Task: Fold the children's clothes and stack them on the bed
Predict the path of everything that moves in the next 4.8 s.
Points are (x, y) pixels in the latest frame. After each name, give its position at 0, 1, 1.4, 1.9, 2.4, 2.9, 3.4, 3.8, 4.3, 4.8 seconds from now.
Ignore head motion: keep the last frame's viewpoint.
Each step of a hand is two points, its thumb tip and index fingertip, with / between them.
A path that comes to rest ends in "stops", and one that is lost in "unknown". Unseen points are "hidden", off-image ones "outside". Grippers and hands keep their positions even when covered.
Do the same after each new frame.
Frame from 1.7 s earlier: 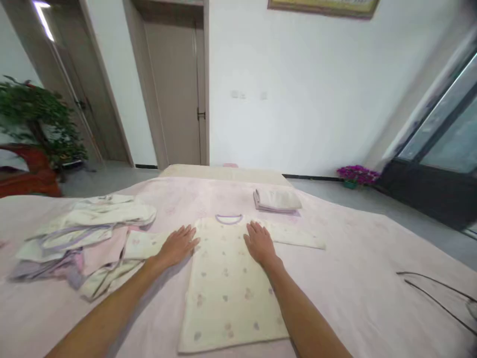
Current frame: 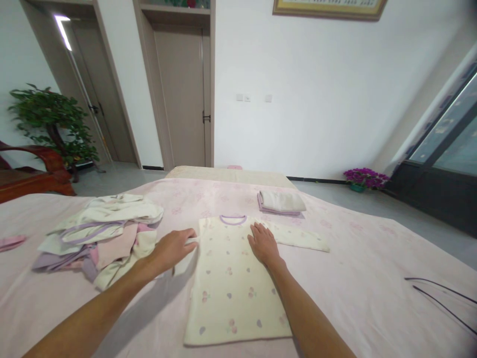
cream patterned long-sleeve child's shirt with purple collar: (233, 272) (233, 272) (234, 273) (233, 273) (235, 272) (240, 271) (242, 268) (242, 271) stops
left hand: (195, 243)/(195, 243) (205, 255)/(203, 261) (220, 256)/(218, 262) (203, 278)/(205, 262) (199, 294)/(200, 271) (223, 291)/(228, 282) (219, 229)/(219, 237) (218, 241)/(213, 250) (215, 322)/(218, 319) (236, 327)/(238, 323)
right hand: (251, 236)/(251, 226) (249, 238)/(245, 237) (222, 248)/(218, 255) (244, 233)/(244, 236) (255, 224)/(254, 219) (255, 221)/(251, 217) (230, 276)/(219, 279) (239, 253)/(228, 253) (236, 256)/(223, 256) (235, 263)/(222, 263)

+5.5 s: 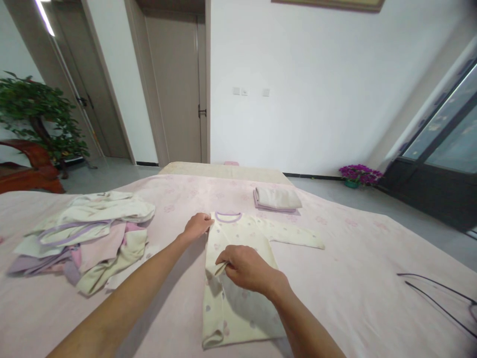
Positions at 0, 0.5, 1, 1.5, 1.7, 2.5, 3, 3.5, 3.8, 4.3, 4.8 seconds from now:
left hand: (214, 221)/(211, 228) (212, 222)/(211, 228) (211, 221)/(211, 225) (209, 223)/(209, 222) (210, 222)/(209, 220) (210, 222)/(208, 219) (209, 221)/(207, 217) (226, 233)/(218, 221) (221, 228)/(215, 217) (233, 247)/(233, 235) (233, 263)/(234, 244)
right hand: (232, 268)/(219, 268) (229, 284)/(220, 284) (226, 286)/(218, 286) (225, 300)/(217, 296) (224, 316)/(213, 300) (224, 314)/(219, 311) (224, 323)/(215, 301) (224, 324)/(212, 301) (224, 323)/(213, 300) (223, 324)/(211, 301) (241, 279)/(228, 276)

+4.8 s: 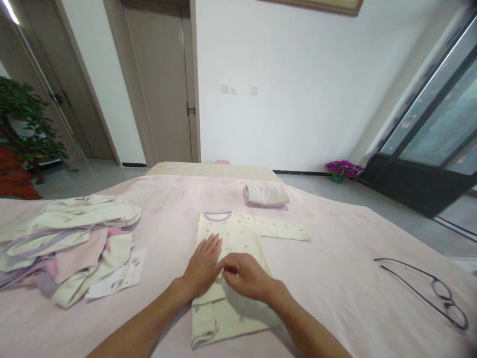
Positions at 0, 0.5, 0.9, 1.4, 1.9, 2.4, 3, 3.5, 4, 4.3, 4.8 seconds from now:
left hand: (223, 260)/(224, 242) (223, 261)/(223, 242) (223, 261)/(223, 242) (227, 251)/(230, 239) (235, 239)/(233, 232) (222, 203)/(222, 202) (216, 191)/(217, 194) (222, 193)/(222, 198) (247, 278)/(255, 282) (247, 284)/(253, 285) (253, 286)/(256, 284)
right hand: (230, 275)/(216, 273) (289, 235)/(288, 226) (301, 235)/(308, 232) (290, 228)/(292, 220) (257, 240)/(256, 228) (262, 268)/(255, 253) (246, 262)/(238, 254) (247, 247)/(240, 240) (250, 227)/(240, 235) (246, 226)/(244, 235) (239, 224)/(237, 226)

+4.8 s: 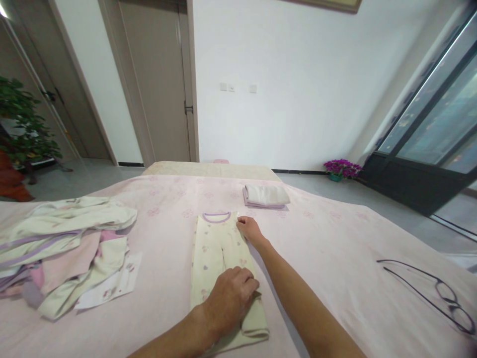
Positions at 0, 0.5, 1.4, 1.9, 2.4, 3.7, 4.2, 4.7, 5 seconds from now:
left hand: (254, 292)/(257, 290) (257, 299)/(254, 305) (231, 254)/(234, 251) (220, 243)/(220, 242) (227, 263)/(231, 247) (191, 262)/(198, 258) (185, 289)/(196, 278) (190, 290)/(196, 289) (191, 297)/(198, 291)
right hand: (239, 226)/(236, 228) (239, 224)/(239, 216) (241, 224)/(237, 219) (240, 226)/(237, 223) (241, 226)/(237, 223) (246, 230)/(241, 223) (250, 267)/(242, 253) (255, 287)/(240, 273) (252, 293)/(239, 272)

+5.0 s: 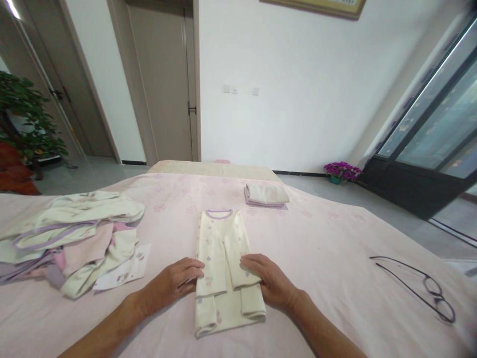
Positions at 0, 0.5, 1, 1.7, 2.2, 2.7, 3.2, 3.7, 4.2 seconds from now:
cream patterned long-sleeve child's shirt with purple collar: (224, 262) (225, 262) (224, 245) (223, 244) (222, 244) (220, 254) (221, 249) (222, 233) (220, 235)
left hand: (197, 283)/(203, 277) (200, 285)/(205, 279) (198, 256)/(194, 264) (198, 253)/(208, 244) (190, 270)/(210, 250) (196, 277)/(206, 263) (195, 265)/(205, 259) (204, 224)/(202, 230) (204, 226)/(197, 221)
right hand: (253, 281)/(241, 262) (252, 280)/(243, 268) (249, 251)/(246, 252) (252, 248)/(250, 234) (249, 261)/(243, 250) (250, 281)/(245, 270) (252, 268)/(240, 257) (245, 227)/(245, 232) (243, 229)/(247, 223)

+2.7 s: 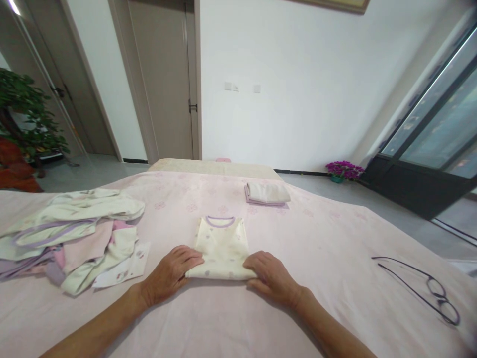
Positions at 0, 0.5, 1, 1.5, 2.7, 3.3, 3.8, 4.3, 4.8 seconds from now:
cream patterned long-sleeve child's shirt with purple collar: (221, 253) (221, 248) (222, 232) (220, 234) (221, 237) (216, 236) stops
left hand: (196, 275)/(206, 262) (195, 263)/(205, 257) (204, 222)/(202, 228) (205, 225)/(198, 220) (212, 243)/(219, 243) (235, 250)/(240, 249) (238, 246)/(240, 249) (237, 245)/(237, 247) (237, 246)/(237, 247)
right hand: (250, 281)/(246, 269) (252, 267)/(241, 256) (246, 226)/(246, 231) (243, 228)/(248, 221) (253, 245)/(251, 248) (247, 245)/(244, 246) (246, 245)/(246, 249) (246, 246)/(243, 245) (248, 254)/(237, 250)

